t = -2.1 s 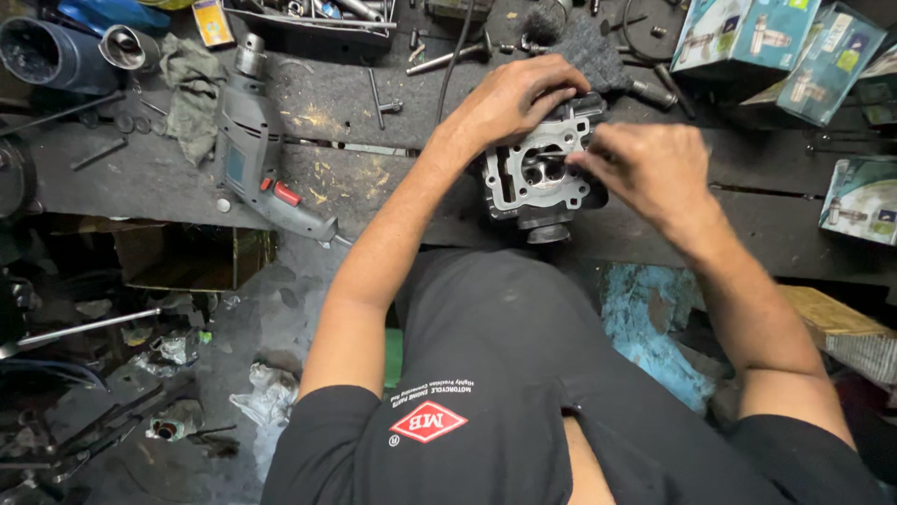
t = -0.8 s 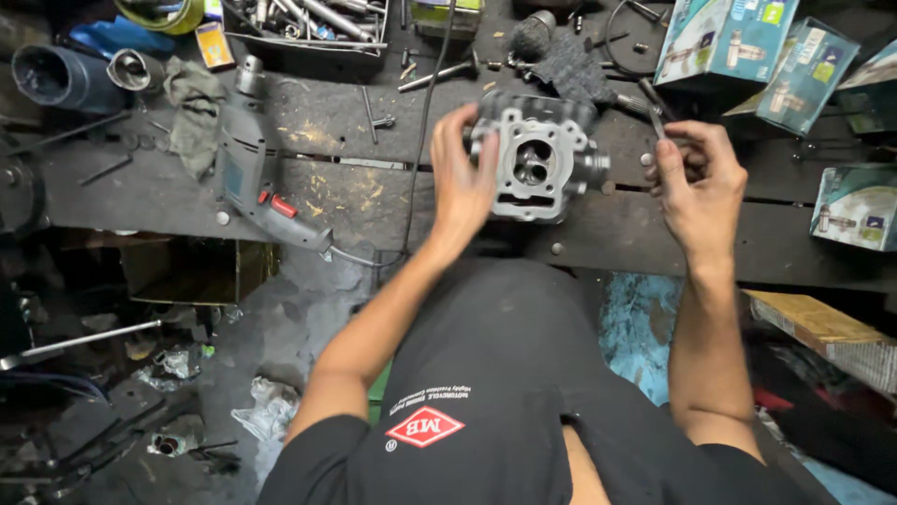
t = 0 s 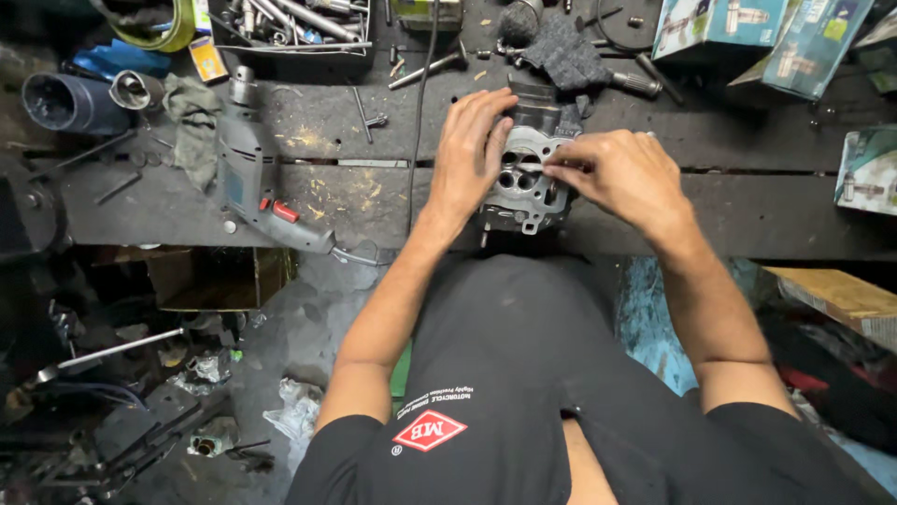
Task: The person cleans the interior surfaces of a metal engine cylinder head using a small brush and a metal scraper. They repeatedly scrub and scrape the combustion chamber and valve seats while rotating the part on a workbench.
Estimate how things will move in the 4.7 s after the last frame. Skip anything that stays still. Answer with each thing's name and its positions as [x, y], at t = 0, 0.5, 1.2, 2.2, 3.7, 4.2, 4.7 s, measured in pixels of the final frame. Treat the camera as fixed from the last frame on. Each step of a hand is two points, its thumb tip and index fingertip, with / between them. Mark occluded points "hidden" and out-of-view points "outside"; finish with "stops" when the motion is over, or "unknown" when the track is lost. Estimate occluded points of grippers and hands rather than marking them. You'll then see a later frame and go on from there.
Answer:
thin metal scraper with yellowish handle: [541, 168] [542, 197] [543, 175] [548, 180] [550, 180] [546, 165] [545, 167]
right hand: [552, 175]/[556, 162] [553, 203]/[557, 189] [553, 178]/[568, 169] [558, 188]/[574, 177] [556, 185]/[583, 179] [552, 170]/[582, 166] [556, 173]/[584, 165]

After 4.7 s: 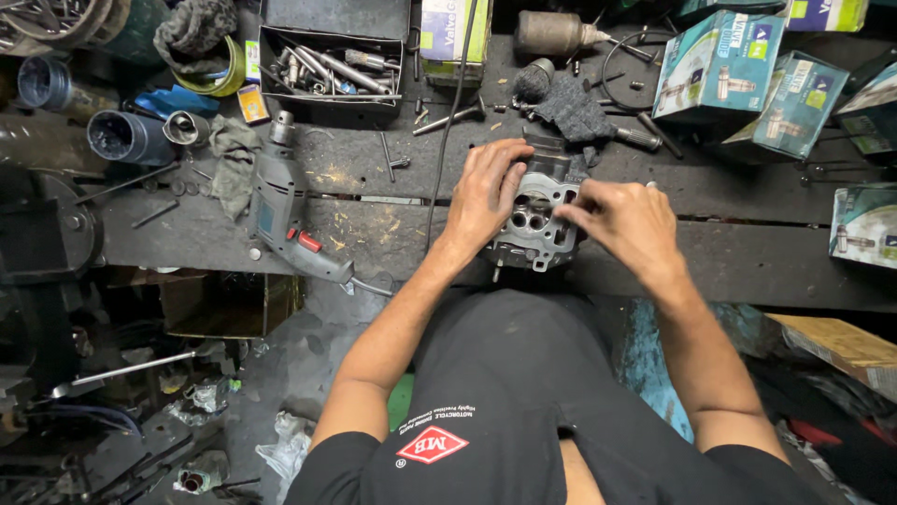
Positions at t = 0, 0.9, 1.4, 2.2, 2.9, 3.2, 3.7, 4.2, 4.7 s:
thin metal scraper with yellowish handle: [549, 206] [549, 210] [551, 213] [550, 211] [568, 196] [550, 215] [561, 196] [546, 218] [548, 213]
right hand: [559, 213]/[585, 206] [557, 214]/[585, 207] [557, 219]/[584, 210] [557, 217]/[590, 213] [573, 190]/[602, 200] [559, 223]/[588, 217] [564, 194]/[593, 204] [555, 221]/[586, 219] [555, 219]/[584, 214]

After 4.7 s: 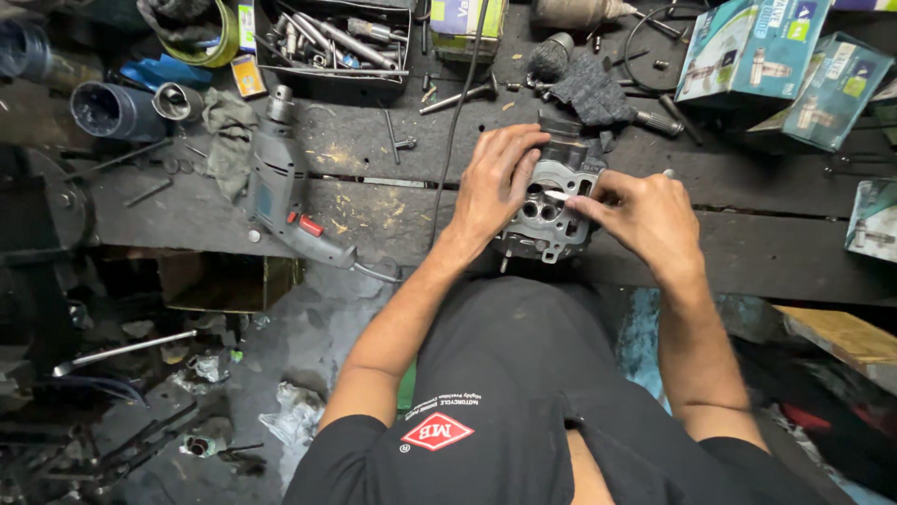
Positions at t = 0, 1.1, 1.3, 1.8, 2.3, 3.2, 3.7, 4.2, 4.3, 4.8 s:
metal engine cylinder head: [551, 195] [553, 197] [553, 197] [553, 200] [548, 197] [545, 185] [519, 168] [523, 171] [521, 169] [516, 166]
thin metal scraper with yellowish handle: [563, 196] [566, 224] [569, 212] [558, 225] [565, 218] [613, 226] [569, 231] [559, 179] [556, 182] [570, 165]
left hand: [534, 154]/[542, 137] [538, 155]/[543, 139] [537, 156]/[542, 140] [538, 154]/[545, 138] [535, 155]/[541, 139] [513, 168]/[491, 187] [511, 150]/[480, 148] [512, 168]/[481, 122] stops
right hand: [570, 204]/[601, 199] [568, 224]/[593, 217] [572, 218]/[599, 217] [565, 227]/[594, 227] [568, 221]/[594, 217] [621, 232]/[624, 237] [556, 224]/[566, 216] [560, 188]/[576, 180] [559, 186]/[566, 174] [568, 184]/[578, 173]

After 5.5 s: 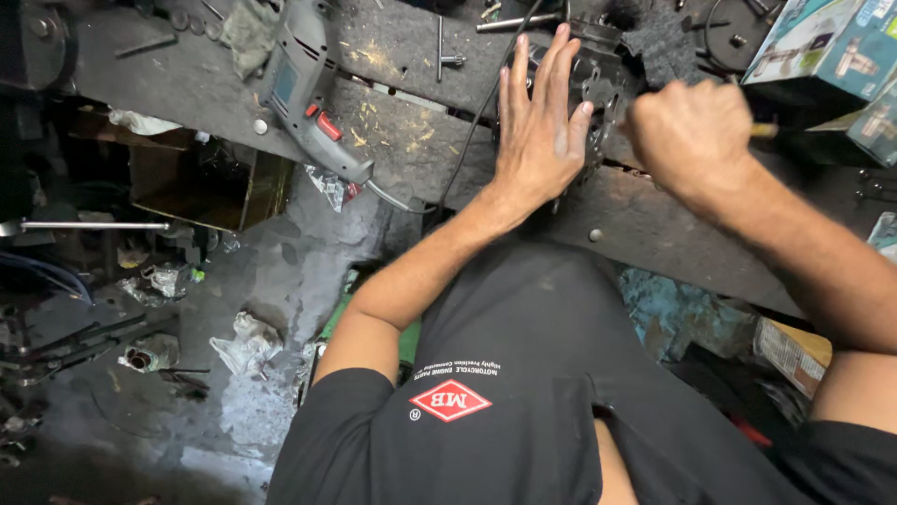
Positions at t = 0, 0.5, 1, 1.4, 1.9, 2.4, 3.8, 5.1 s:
thin metal scraper with yellowish handle: [631, 125] [627, 118] [628, 118] [622, 134] [624, 121] [614, 132] [594, 142] [582, 160]
right hand: [629, 140]/[658, 141] [630, 127]/[651, 131] [623, 121]/[655, 132] [616, 141]/[649, 149] [624, 131]/[652, 141] [621, 126]/[626, 127] [600, 141]/[596, 162] [585, 168]/[589, 170]

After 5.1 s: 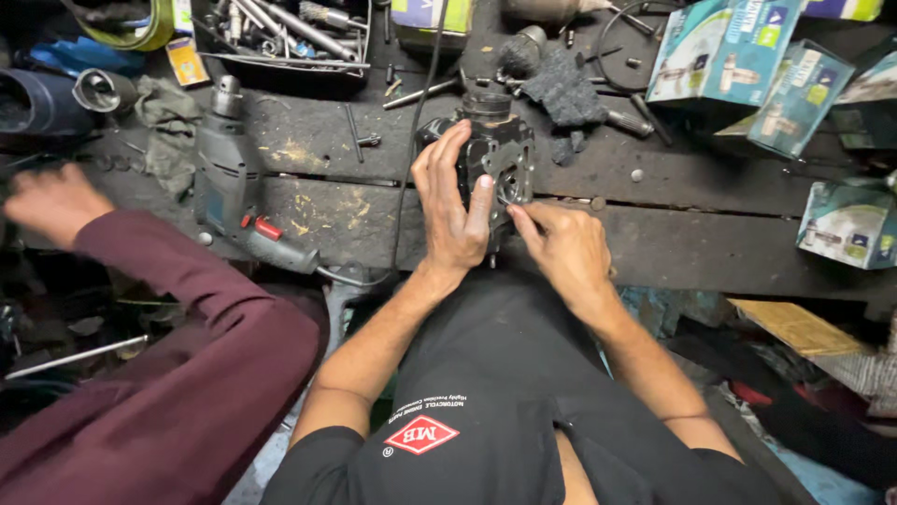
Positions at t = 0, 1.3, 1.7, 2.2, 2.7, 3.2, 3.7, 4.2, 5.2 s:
thin metal scraper with yellowish handle: [510, 205] [523, 193] [521, 193] [515, 197] [506, 200] [510, 196] [512, 191] [531, 187] [535, 153]
right hand: [513, 213]/[521, 211] [520, 197]/[533, 208] [527, 197]/[538, 207] [520, 204]/[531, 212] [514, 201]/[526, 208] [519, 198]/[527, 204] [517, 198]/[526, 198] [534, 193]/[552, 186] [544, 169]/[561, 163]

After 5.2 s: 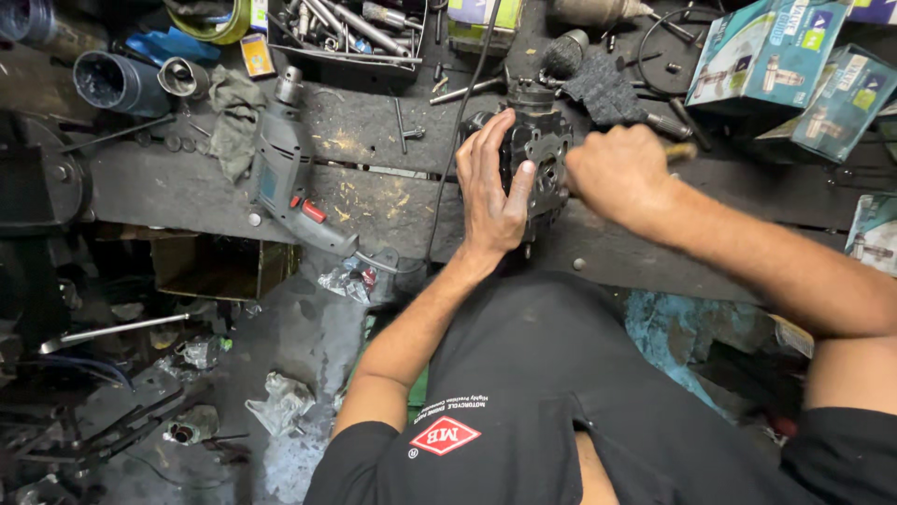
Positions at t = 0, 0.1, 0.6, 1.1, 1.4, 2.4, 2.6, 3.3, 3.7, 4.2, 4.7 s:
metal engine cylinder head: [535, 160] [536, 162] [537, 162] [536, 164] [534, 161] [529, 161] [525, 160] stops
thin metal scraper with yellowish handle: [572, 163] [575, 165] [575, 157] [572, 166] [595, 165] [595, 163] [583, 159] [574, 191] [574, 190] [576, 182] [596, 160]
right hand: [580, 178]/[597, 173] [577, 185]/[600, 173] [578, 178]/[595, 173] [592, 164]/[599, 167] [590, 164]/[619, 161] [603, 164]/[614, 167] [585, 172]/[616, 173] [568, 190]/[601, 185] [579, 183]/[607, 189] [570, 184]/[614, 177] [602, 155]/[625, 165]

